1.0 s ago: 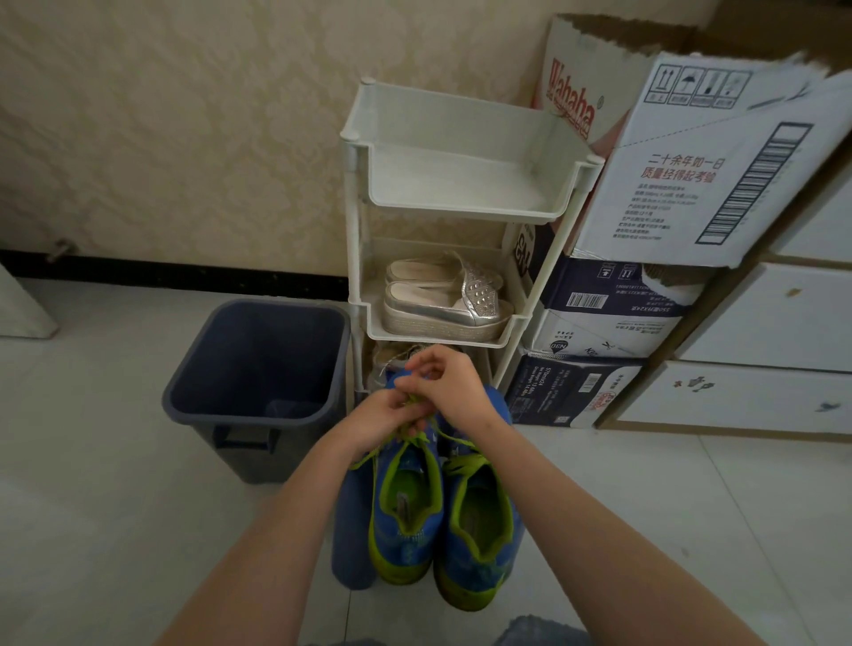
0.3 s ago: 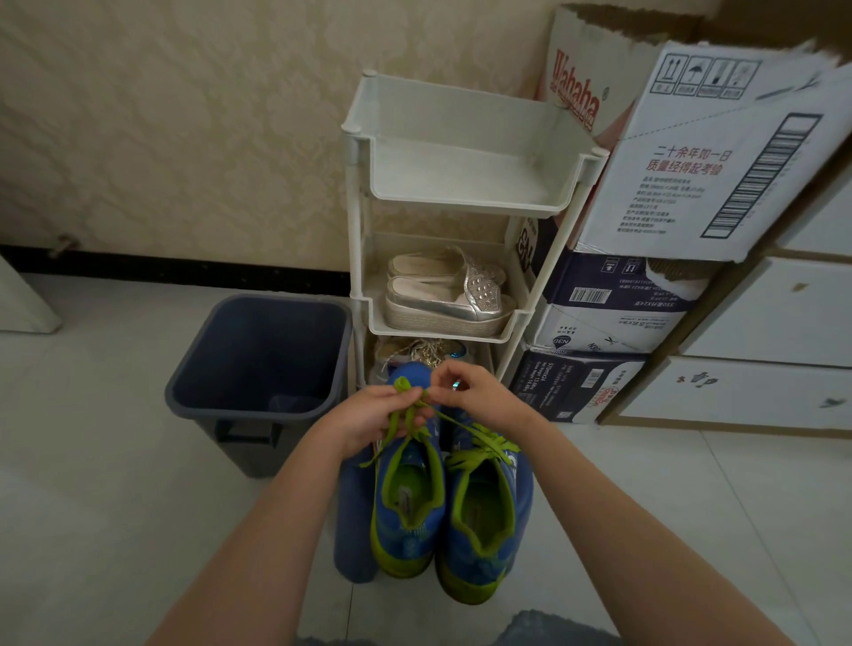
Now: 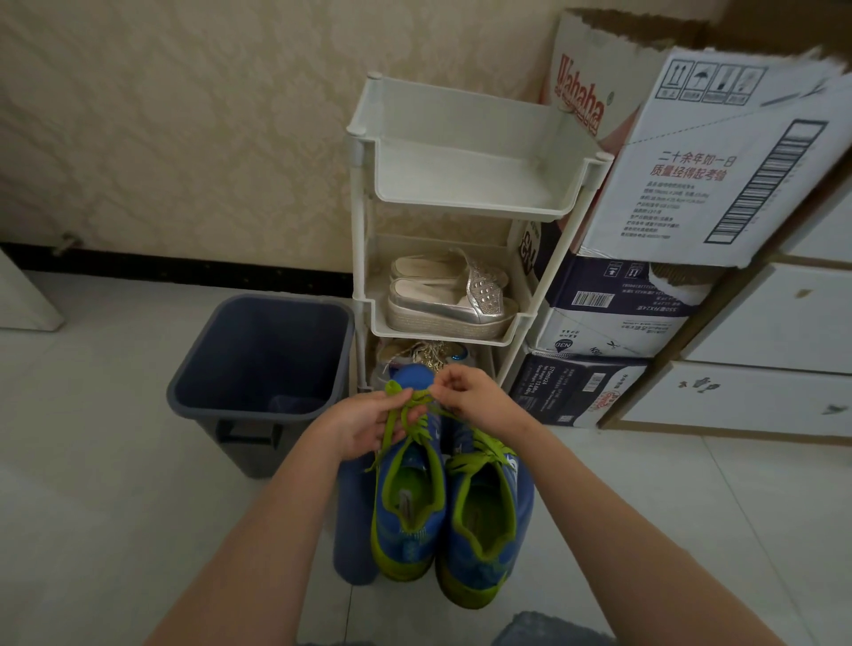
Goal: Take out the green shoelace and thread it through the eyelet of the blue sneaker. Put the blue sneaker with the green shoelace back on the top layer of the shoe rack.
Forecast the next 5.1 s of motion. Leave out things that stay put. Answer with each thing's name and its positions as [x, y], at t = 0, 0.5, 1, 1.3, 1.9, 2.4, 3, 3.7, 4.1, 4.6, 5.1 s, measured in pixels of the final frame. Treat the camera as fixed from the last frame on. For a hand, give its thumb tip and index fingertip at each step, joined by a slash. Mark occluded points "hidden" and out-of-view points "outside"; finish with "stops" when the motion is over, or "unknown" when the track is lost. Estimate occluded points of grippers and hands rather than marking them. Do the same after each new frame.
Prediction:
blue sneaker with green trim: [407, 485] [407, 485] [407, 485] [407, 485] [407, 485] [407, 485] [409, 480] [420, 486] [448, 146] [449, 83] [453, 93]
blue sneaker with green trim: [479, 505] [479, 505] [479, 505] [479, 505] [479, 505] [479, 505] [480, 500] [492, 487] [557, 191] [516, 106] [519, 107]
green shoelace: [410, 414] [417, 420] [419, 418] [418, 416] [414, 426] [414, 429] [413, 428] [424, 429] [452, 105] [453, 45] [452, 63]
left hand: [419, 393]/[425, 397] [420, 423]/[423, 412] [409, 414]/[421, 403] [419, 412]/[425, 405] [362, 422]/[365, 426] [347, 433]/[344, 438] [412, 498]/[392, 484] [409, 488]/[392, 488] [410, 193]/[394, 190] [427, 89]/[417, 81] [441, 109]/[418, 114]
right hand: [427, 388]/[433, 393] [431, 422]/[419, 415] [428, 424]/[411, 401] [428, 415]/[418, 405] [476, 442]/[488, 437] [479, 440]/[484, 440] [492, 510]/[505, 525] [525, 522]/[534, 526] [599, 239]/[584, 246] [543, 129]/[541, 133] [544, 138]/[541, 145]

